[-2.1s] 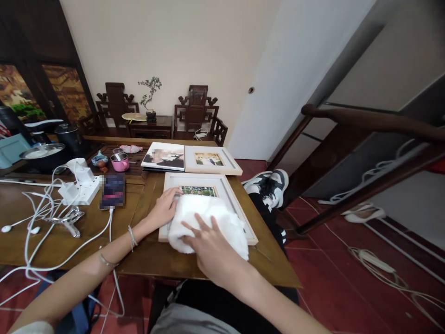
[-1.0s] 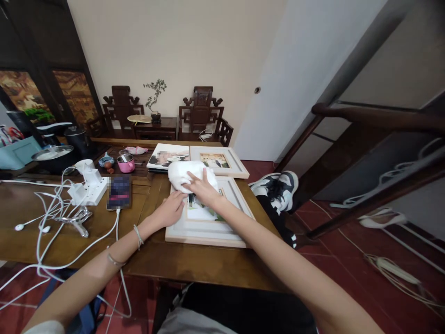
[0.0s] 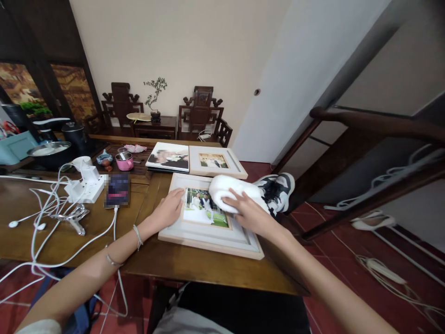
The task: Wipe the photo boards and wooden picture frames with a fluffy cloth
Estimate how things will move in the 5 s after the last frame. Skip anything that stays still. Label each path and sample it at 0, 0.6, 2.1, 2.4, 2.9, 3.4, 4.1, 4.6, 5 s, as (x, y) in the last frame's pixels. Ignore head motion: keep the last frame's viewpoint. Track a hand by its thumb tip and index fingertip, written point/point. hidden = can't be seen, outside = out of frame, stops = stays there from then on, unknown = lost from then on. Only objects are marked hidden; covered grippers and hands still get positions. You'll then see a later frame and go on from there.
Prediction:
white fluffy cloth: (236, 195) (237, 235) (218, 180) (218, 223) (217, 188) (215, 221) (206, 196) (216, 217) (239, 223)
left hand: (183, 201)/(186, 193) (182, 201)/(186, 192) (183, 200)/(187, 192) (183, 200)/(187, 192) (183, 200)/(186, 192) (181, 201)/(186, 191) (188, 196)/(185, 181) (179, 192)/(185, 185) (182, 198)/(186, 190)
right hand: (243, 214)/(219, 200) (256, 269)/(213, 250) (221, 191)/(200, 185) (239, 245)/(201, 243) (222, 201)/(200, 198) (232, 244)/(195, 243) (200, 211)/(181, 208) (220, 235)/(193, 237) (244, 249)/(214, 241)

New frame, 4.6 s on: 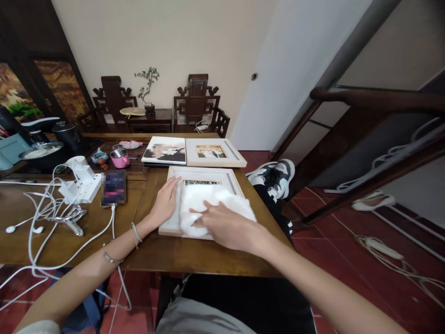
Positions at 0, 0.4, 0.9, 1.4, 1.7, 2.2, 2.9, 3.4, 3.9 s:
white fluffy cloth: (214, 210) (238, 213) (209, 210) (255, 201) (230, 168) (218, 170) (245, 215) (228, 193) (229, 183)
left hand: (175, 187)/(182, 179) (179, 192)/(183, 184) (177, 192)/(182, 184) (178, 195)/(184, 189) stops
right hand: (219, 227)/(191, 231) (244, 239)/(213, 233) (208, 235)/(183, 229) (267, 225)/(237, 219) (229, 181)/(211, 174) (224, 180)/(207, 183) (276, 233)/(238, 225) (231, 211)/(209, 206) (227, 200)/(208, 189)

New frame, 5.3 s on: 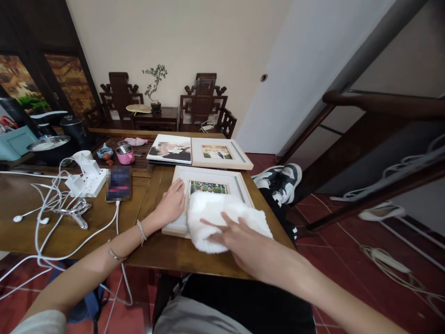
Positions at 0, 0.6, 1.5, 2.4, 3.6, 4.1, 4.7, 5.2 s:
white fluffy cloth: (226, 222) (224, 173) (219, 174) (215, 214) (208, 171) (264, 214) (236, 170) (227, 239)
right hand: (244, 247)/(200, 241) (221, 189)/(202, 183) (217, 189)/(195, 181) (218, 238)/(188, 234) (211, 184)/(193, 180) (278, 242)/(240, 230) (236, 186)/(220, 173) (265, 280)/(210, 256)

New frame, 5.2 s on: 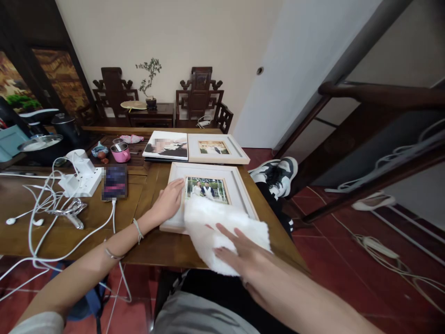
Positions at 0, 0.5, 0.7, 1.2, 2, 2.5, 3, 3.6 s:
white fluffy cloth: (224, 235) (225, 172) (231, 196) (225, 178) (221, 202) (221, 181) (222, 189) (219, 213)
right hand: (262, 273)/(208, 252) (236, 186)/(211, 179) (249, 217)/(212, 206) (233, 197)/(210, 183) (235, 226)/(199, 213) (224, 200)/(200, 190) (235, 207)/(199, 196) (244, 234)/(195, 231)

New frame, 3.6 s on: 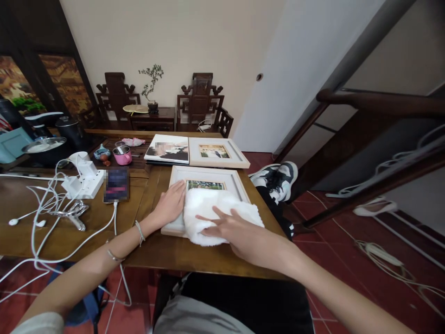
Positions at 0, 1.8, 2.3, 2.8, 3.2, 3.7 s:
white fluffy cloth: (220, 216) (256, 230) (291, 235) (255, 241) stops
wooden frame with green garden wedding photo: (208, 198) (209, 199) (215, 164) (220, 128) (221, 137) (218, 141)
left hand: (184, 193)/(188, 184) (182, 199)/(178, 196) unknown
right hand: (244, 237)/(195, 234) (283, 266)/(253, 261) (313, 275)/(283, 267) (272, 133)/(257, 150) (249, 145)/(251, 151) unknown

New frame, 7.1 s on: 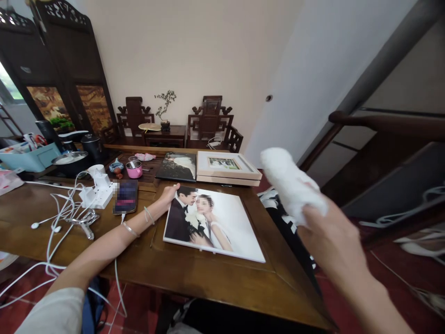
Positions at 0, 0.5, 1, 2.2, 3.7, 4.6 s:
white fluffy cloth: (291, 186) (240, 226) (237, 204) (237, 213) (234, 204) (195, 190)
left hand: (184, 183)/(181, 191) (190, 191)/(182, 194) (187, 195)/(175, 190) (193, 216)/(192, 201) (188, 212)/(191, 199) (189, 212)/(193, 201)
right hand: (299, 224)/(279, 220) (265, 256)/(233, 239) (251, 227)/(225, 209) (254, 240)/(217, 222) (226, 223)/(212, 213) (190, 193)/(186, 187)

